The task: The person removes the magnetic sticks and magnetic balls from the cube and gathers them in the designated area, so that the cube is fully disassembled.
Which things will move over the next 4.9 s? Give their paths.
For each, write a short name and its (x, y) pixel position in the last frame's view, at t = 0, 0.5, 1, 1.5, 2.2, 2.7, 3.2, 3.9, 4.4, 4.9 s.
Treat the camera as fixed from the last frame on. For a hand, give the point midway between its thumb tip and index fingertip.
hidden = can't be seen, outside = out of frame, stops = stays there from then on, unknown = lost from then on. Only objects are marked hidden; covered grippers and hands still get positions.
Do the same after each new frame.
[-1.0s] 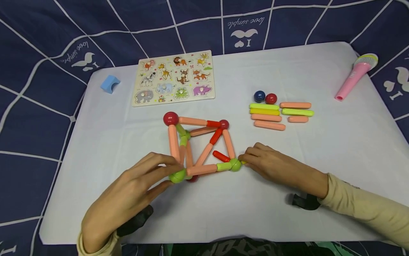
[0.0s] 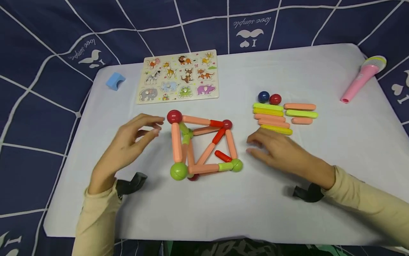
magnetic stick-and-ball frame: (207, 149) (209, 143) (212, 140) (213, 139) (212, 129) (213, 129) (212, 129) (213, 129) (219, 133) (208, 133)
green magnetic ball: (179, 171) (207, 170) (241, 149) (242, 148) (241, 148) (242, 148) (244, 149) (288, 97) stops
long peach magnetic stick: (176, 143) (187, 149) (211, 149) (212, 148) (229, 150) (230, 149) (229, 147) (231, 152) (223, 151) (204, 151)
long peach magnetic stick: (185, 154) (201, 155) (217, 156) (220, 155) hidden hidden hidden hidden hidden hidden
long peach magnetic stick: (204, 169) (222, 158) (236, 134) (236, 133) (235, 128) (234, 128) (234, 128) (237, 138) stops
short lime magnetic stick: (226, 166) (235, 146) (234, 123) stops
short lime magnetic stick: (186, 139) (193, 149) (200, 157) (202, 156) hidden hidden hidden hidden hidden hidden
red magnetic ball: (174, 117) (169, 130) (181, 149) (183, 148) (180, 147) (181, 146) (179, 147) (180, 148) stops
long peach magnetic stick: (196, 120) (187, 124) (187, 134) stops
short red magnetic stick: (217, 124) (203, 119) (192, 124) stops
left hand: (162, 131) (179, 144) (190, 164) (186, 163) (239, 152) (240, 152) (237, 148) (237, 149) (227, 149) (186, 155)
right hand: (248, 150) (242, 148) (243, 127) (239, 152) (234, 150) (236, 150) (240, 152) (286, 93) (286, 82) (203, 156)

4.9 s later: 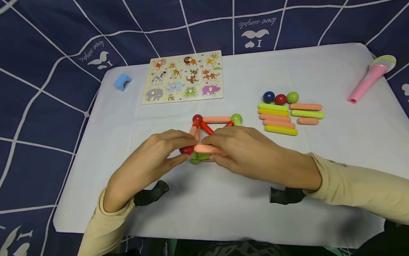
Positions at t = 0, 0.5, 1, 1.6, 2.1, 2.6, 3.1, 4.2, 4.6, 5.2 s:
long peach magnetic stick: (208, 149) (201, 154) (271, 103) (317, 100) (312, 98) stops
long peach magnetic stick: hidden hidden (220, 149) (223, 151) (222, 149) (217, 150) hidden (266, 135) (266, 133) hidden
long peach magnetic stick: (237, 130) (233, 130) (229, 130) (239, 129) (233, 127) (222, 125) (211, 123) (229, 127) (229, 127) (238, 137)
left hand: (190, 153) (184, 151) stops
right hand: (207, 154) (199, 159) (270, 106) (317, 97) (262, 111) (224, 155) (212, 157) (266, 138) (270, 138) (234, 137)

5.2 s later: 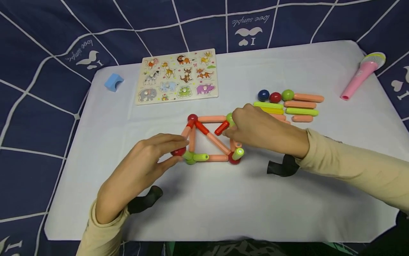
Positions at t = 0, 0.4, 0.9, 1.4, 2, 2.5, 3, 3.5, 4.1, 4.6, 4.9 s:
long peach magnetic stick: (236, 143) (233, 132) (263, 140) (266, 140) (273, 139) stops
long lime magnetic stick: (238, 154) (236, 153) (237, 153) (238, 153) (238, 149) (250, 148) (276, 147) stops
short lime magnetic stick: (230, 123) (231, 123) (231, 124) (233, 124) (233, 123) (233, 123) (233, 123) (233, 124) (233, 123) (276, 115) (311, 124)
right hand: (230, 137) (229, 131) (257, 143) (259, 144) (234, 161) (258, 154) (289, 153) (274, 145) (228, 125) (275, 118) (312, 125)

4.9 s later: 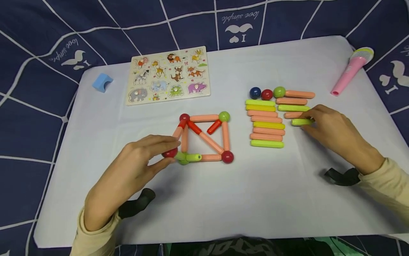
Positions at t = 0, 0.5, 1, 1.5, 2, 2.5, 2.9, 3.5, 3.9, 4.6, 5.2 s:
magnetic stick-and-ball frame: (205, 138) (204, 137) (203, 135) (204, 134) (203, 137) (205, 138) (205, 138) (205, 138) (205, 138) (204, 133) (199, 128)
short lime magnetic stick: (302, 122) (290, 121) (294, 120) stops
short lime magnetic stick: (194, 157) (193, 157) (192, 158) (193, 155) (285, 128) (295, 129) stops
red magnetic ball: (169, 151) (171, 152) (170, 152) (170, 151) (169, 152) (169, 152) (169, 152) (169, 151) (169, 150) (213, 150) (228, 136)
long peach magnetic stick: (178, 132) (178, 131) (177, 132) (177, 132) (177, 131) (177, 133) (177, 132) (178, 132) (177, 135) (195, 147) (213, 143)
long lime magnetic stick: (180, 156) (181, 155) (180, 155) (179, 155) (178, 155) (179, 156) (179, 156) (180, 155) (180, 155) (203, 151) (225, 146)
short red magnetic stick: (182, 124) (182, 124) (182, 124) (182, 123) (181, 123) (182, 124) (182, 124) (182, 124) (183, 124) (181, 143) hidden
left hand: (170, 156) (172, 155) (172, 155) (172, 155) (171, 155) (171, 156) (170, 156) (171, 153) (172, 116) (176, 147) (223, 149)
right hand: (303, 122) (291, 126) (187, 162) (188, 159) (277, 130) (294, 131) (294, 128) (230, 156) (224, 162) (234, 132) (227, 129)

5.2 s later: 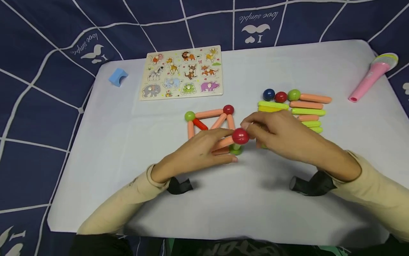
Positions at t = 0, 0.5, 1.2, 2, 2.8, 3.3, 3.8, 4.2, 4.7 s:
red magnetic ball: (240, 137) (241, 135) (324, 89) (310, 88) stops
long peach magnetic stick: (224, 142) (232, 140) (231, 142) (221, 143) (213, 147) (293, 112) (319, 137) (313, 137) (318, 136)
left hand: (234, 149) (240, 148) (242, 148) (198, 152) (198, 157) (196, 157) (193, 157) stops
right hand: (240, 128) (236, 140) (325, 86) (276, 84) (213, 149) (284, 118) (314, 139) (310, 141) (237, 148)

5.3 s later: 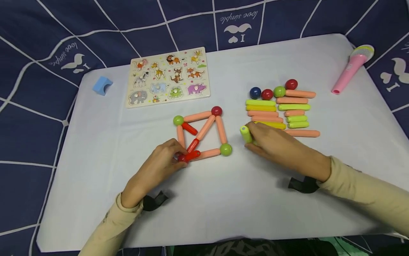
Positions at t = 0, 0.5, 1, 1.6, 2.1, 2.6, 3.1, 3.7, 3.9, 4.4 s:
magnetic stick-and-ball frame: (200, 135) (200, 135) (201, 136) (200, 130) (201, 135) (201, 135) (201, 136) (195, 137) (193, 140) (192, 142)
long lime magnetic stick: (246, 134) (305, 140) stops
short red magnetic stick: (192, 155) (192, 154) (193, 155) (184, 159) (233, 141) (324, 115) (312, 115) (318, 115) stops
left hand: (184, 163) (184, 163) (184, 162) (184, 163) (184, 163) (184, 163) (184, 164) (170, 156) (162, 143) (164, 139)
right hand: (246, 143) (312, 143) (304, 142) (189, 160) (230, 144) (321, 115) (308, 109) (217, 124) (218, 141) (218, 148)

